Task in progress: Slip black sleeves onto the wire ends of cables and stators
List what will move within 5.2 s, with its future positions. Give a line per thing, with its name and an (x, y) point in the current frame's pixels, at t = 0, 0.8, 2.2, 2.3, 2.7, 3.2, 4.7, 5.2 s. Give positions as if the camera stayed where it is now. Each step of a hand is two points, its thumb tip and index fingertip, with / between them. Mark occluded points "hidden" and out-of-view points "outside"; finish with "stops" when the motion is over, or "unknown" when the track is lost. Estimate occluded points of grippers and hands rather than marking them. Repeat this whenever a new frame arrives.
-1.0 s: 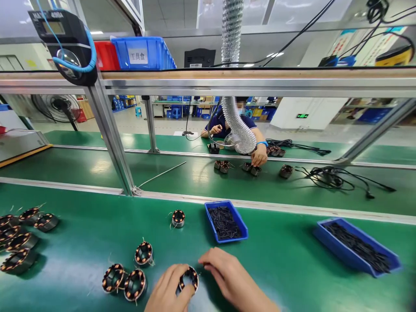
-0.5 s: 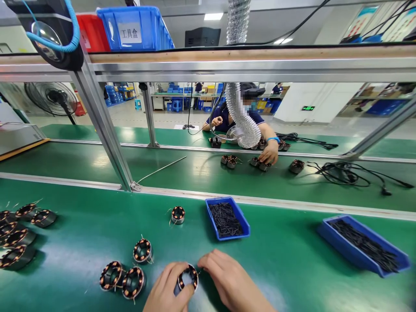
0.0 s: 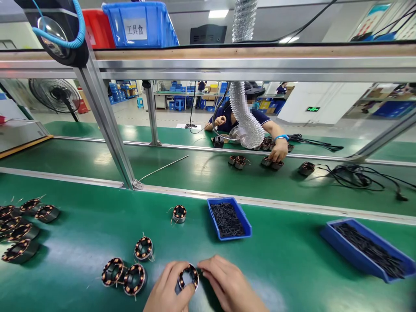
copper-wound ring stator: (188, 278) (188, 278) (185, 228) stops
copper-wound ring stator: (144, 249) (144, 249) (143, 249) (151, 254) (192, 295) (191, 295) (165, 228) (165, 228)
copper-wound ring stator: (135, 279) (135, 279) (135, 279) (135, 279) (135, 279) (135, 279) hidden (176, 276)
left hand: (174, 294)/(192, 285) (174, 289)/(192, 291) (152, 259)/(148, 251) (157, 266)/(154, 255) (191, 298)/(186, 301) (191, 299)/(186, 302) unknown
right hand: (207, 272)/(195, 270) (197, 273)/(198, 276) (200, 267)/(198, 262) (199, 266)/(197, 262) (203, 267)/(201, 265) (202, 270)/(202, 273) (226, 218)/(222, 222) (230, 214)/(223, 212)

